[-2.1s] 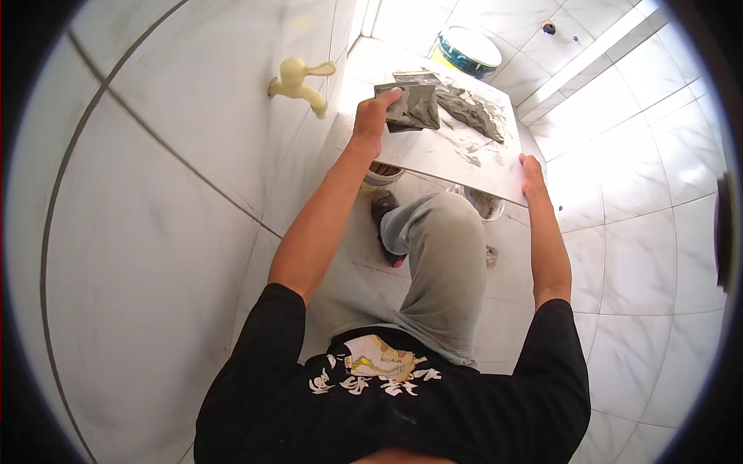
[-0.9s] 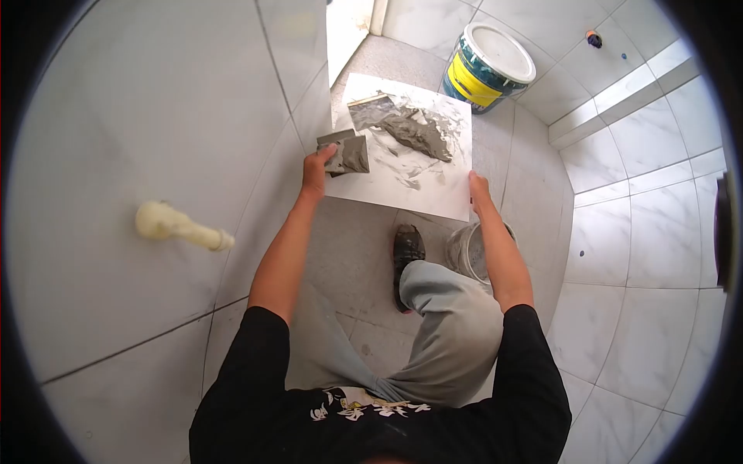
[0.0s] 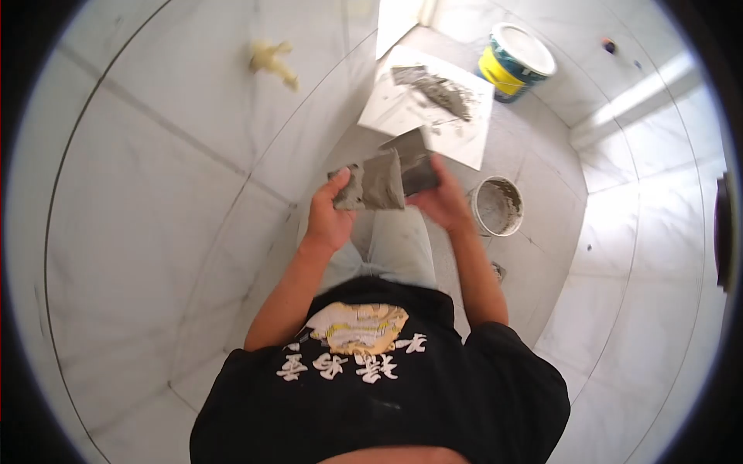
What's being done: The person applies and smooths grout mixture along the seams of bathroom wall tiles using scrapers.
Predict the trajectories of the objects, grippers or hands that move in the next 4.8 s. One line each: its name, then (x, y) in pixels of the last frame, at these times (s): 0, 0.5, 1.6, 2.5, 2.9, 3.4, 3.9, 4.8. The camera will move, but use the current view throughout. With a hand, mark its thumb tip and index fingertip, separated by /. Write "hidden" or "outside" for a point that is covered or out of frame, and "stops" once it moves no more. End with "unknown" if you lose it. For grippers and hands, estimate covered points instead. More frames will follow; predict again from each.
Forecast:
grout-covered metal scraper: (371, 184) (314, 194) (296, 305) (301, 260) (308, 244) (304, 234) stops
dark rubber grout float: (412, 160) (375, 215) (359, 257) (365, 246) (397, 79) (372, 59) (374, 62) (366, 55)
left hand: (340, 171)/(357, 166) (308, 232)/(284, 193) (266, 314)/(280, 299) (273, 265)/(285, 255) (296, 247)/(305, 240) (289, 234)/(301, 230) stops
right hand: (437, 157)/(408, 157) (399, 180)/(356, 213) (383, 270)/(346, 251) (381, 263)/(354, 242) (398, 78)/(401, 67) (367, 71)/(376, 52) (370, 70)/(376, 55) (361, 67)/(376, 45)

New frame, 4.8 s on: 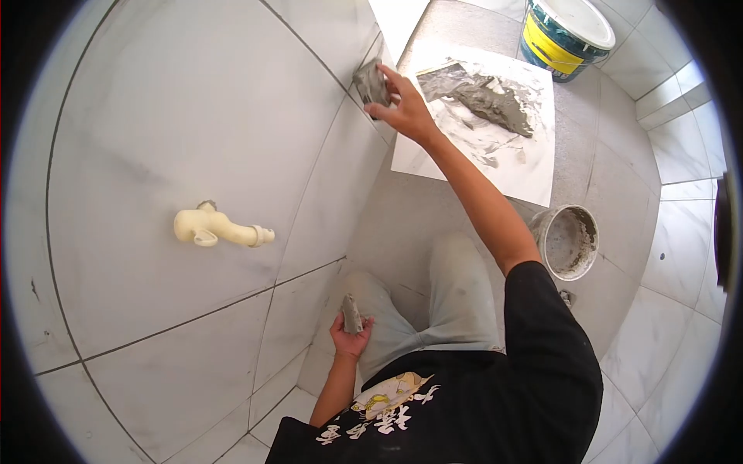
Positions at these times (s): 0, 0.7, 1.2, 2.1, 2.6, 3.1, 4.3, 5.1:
grout-covered metal scraper: (351, 313) (351, 313) (351, 313) (350, 319) (352, 324) (339, 328) (320, 434) (323, 441)
dark rubber grout float: (371, 86) (346, 160) (391, 71) (343, 171) (321, 235) (354, 162) (295, 249) (310, 208)
left hand: (338, 312)/(349, 307) (338, 315)/(347, 306) (338, 314)/(347, 304) (335, 318)/(344, 308) (339, 330)/(346, 315) (327, 337)/(331, 321) (316, 442)/(314, 433) (320, 451)/(315, 441)
right hand: (369, 107)/(381, 65) (350, 183)/(345, 142) (387, 63)/(384, 58) (348, 177)/(349, 146) (327, 249)/(316, 216) (345, 177)/(355, 150) (285, 265)/(290, 229) (307, 220)/(310, 195)

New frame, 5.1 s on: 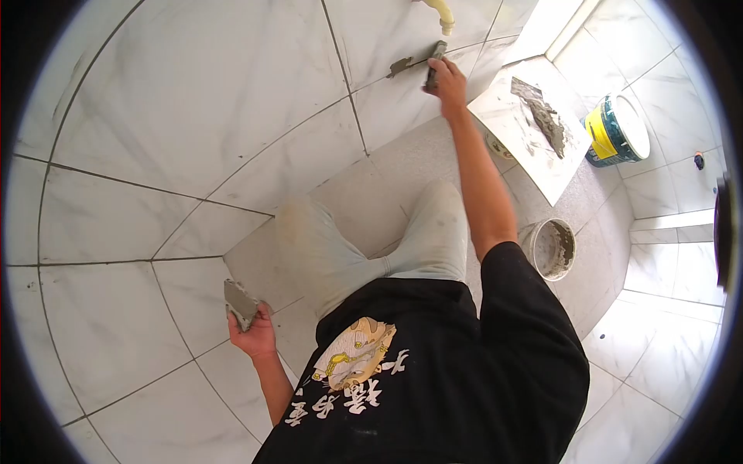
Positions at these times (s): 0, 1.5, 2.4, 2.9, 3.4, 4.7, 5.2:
grout-covered metal scraper: (241, 304) (233, 291) (239, 276) (306, 204) (349, 156) (352, 146) (402, 175)
dark rubber grout float: (435, 65) (369, 130) (314, 124) (364, 193) (415, 195) (425, 192) (482, 182)
left hand: (230, 314)/(232, 300) (222, 297)/(226, 286) (224, 283)/(228, 270) (281, 208)/(295, 195) (320, 175)/(326, 142) (324, 160)/(342, 140) (382, 163)/(393, 165)
right hand: (433, 66)/(437, 61) (368, 143)/(378, 116) (303, 136)/(319, 118) (378, 215)/(350, 185) (453, 182)/(398, 180) (465, 177)/(407, 179) (496, 208)/(483, 166)

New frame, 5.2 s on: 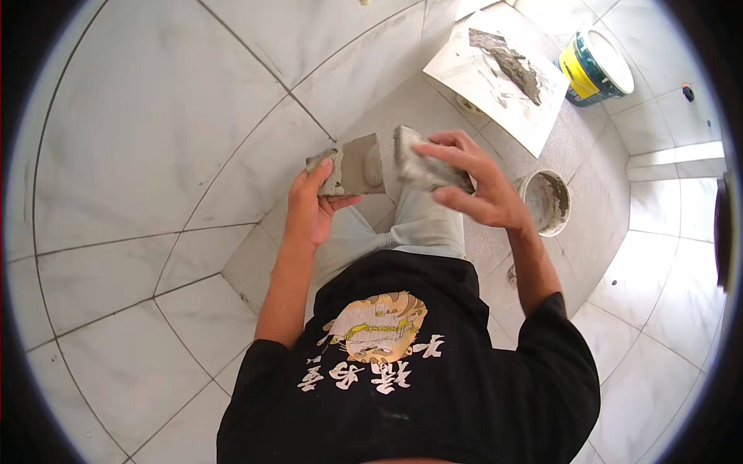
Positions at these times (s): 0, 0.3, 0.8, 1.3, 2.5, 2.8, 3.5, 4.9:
grout-covered metal scraper: (349, 167) (356, 136) (356, 156) (349, 155) stops
dark rubber grout float: (427, 162) (431, 149) (421, 77) (411, 79) (415, 86) (426, 72) (423, 74) (421, 64)
left hand: (324, 161)/(339, 158) (343, 129)/(352, 128) (343, 149)/(354, 148) stops
right hand: (448, 190)/(427, 143) (441, 173)/(421, 145) (424, 74)/(423, 78) (411, 75)/(417, 73) (420, 85)/(415, 87) (430, 76)/(428, 79) (428, 77)/(428, 82) (429, 61)/(430, 59)

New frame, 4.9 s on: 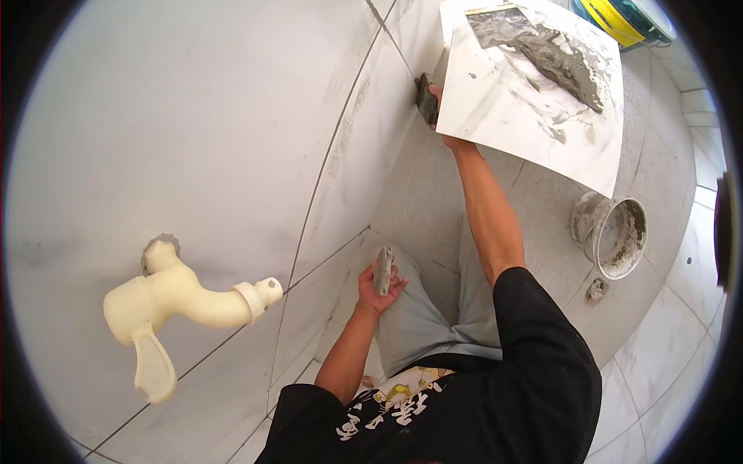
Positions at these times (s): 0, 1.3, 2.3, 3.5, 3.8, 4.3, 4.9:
white tile with grout mound: (537, 81) (537, 81) (600, 121) (610, 109) (600, 80) (598, 72) (601, 71)
grout-covered metal scraper: (384, 270) (491, 126) (548, 101) (524, 46) (503, 75) (497, 62) (532, 26)
dark rubber grout float: (426, 99) (540, 207) (612, 101) (668, 162) (681, 127) (673, 135) (674, 126)
wide scraper with wooden grip: (497, 27) (497, 27) (544, 68) (549, 91) (547, 104) (551, 110) (552, 112)
left hand: (373, 262)/(390, 256) (467, 126)/(469, 121) (537, 84)/(526, 83) (513, 22)/(494, 40) (482, 64)/(483, 66) (471, 41)/(480, 47) (513, 5)/(519, 11)
right hand: (434, 92)/(435, 85) (551, 198)/(541, 208) (621, 89)/(609, 86) (675, 169)/(663, 161) (687, 135)/(675, 128) (677, 143)/(668, 135) (681, 136)/(671, 130)

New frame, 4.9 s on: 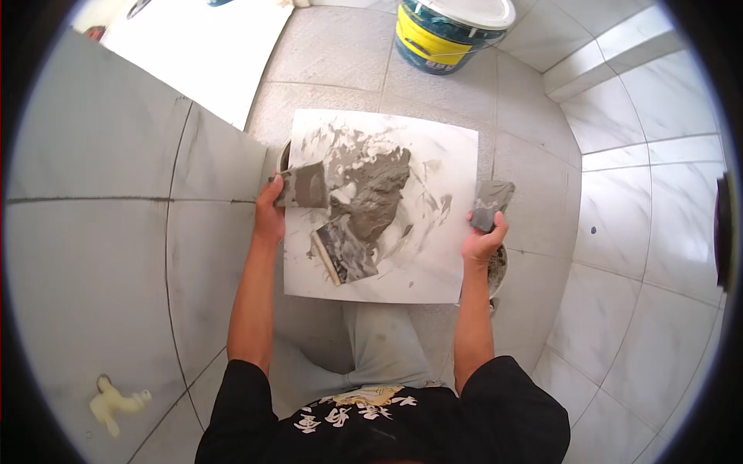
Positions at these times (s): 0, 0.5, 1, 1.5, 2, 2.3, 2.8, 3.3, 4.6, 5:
white tile with grout mound: (381, 203) (368, 211) (376, 209) (376, 206) (377, 205) (386, 225) (454, 300) (456, 288) (457, 299) (444, 214)
grout-covered metal scraper: (302, 187) (311, 189) (304, 200) (297, 259) (299, 269) (302, 281) (395, 312) (391, 289) (391, 311) (354, 246)
dark rubber grout float: (491, 205) (485, 212) (485, 189) (464, 209) (435, 252) (444, 279) (470, 353) (471, 342) (474, 356) (484, 266)
wide scraper with wooden grip: (345, 251) (337, 255) (350, 258) (351, 256) (351, 253) (361, 277) (425, 348) (429, 332) (425, 353) (410, 237)
small white bucket of rusty nails: (286, 159) (286, 159) (286, 159) (286, 159) (286, 159) (286, 159) (286, 159) (327, 177) (422, 205) hidden
left hand: (277, 178)/(289, 168) (287, 175)/(301, 170) (275, 191)/(294, 184) (277, 266)/(281, 253) (276, 281)/(294, 264) (281, 297)/(293, 277) (365, 304)/(386, 304) (321, 204)/(319, 194) (357, 312)/(371, 303) (319, 263)/(337, 242)
right hand: (501, 214)/(486, 213) (496, 218)/(485, 213) (498, 194)/(486, 191) (480, 218)/(467, 212) (467, 219)/(455, 218) (481, 246)/(466, 244) (500, 337)/(488, 329) (498, 338)/(485, 330) (503, 340)/(494, 331) (518, 247)/(504, 242)

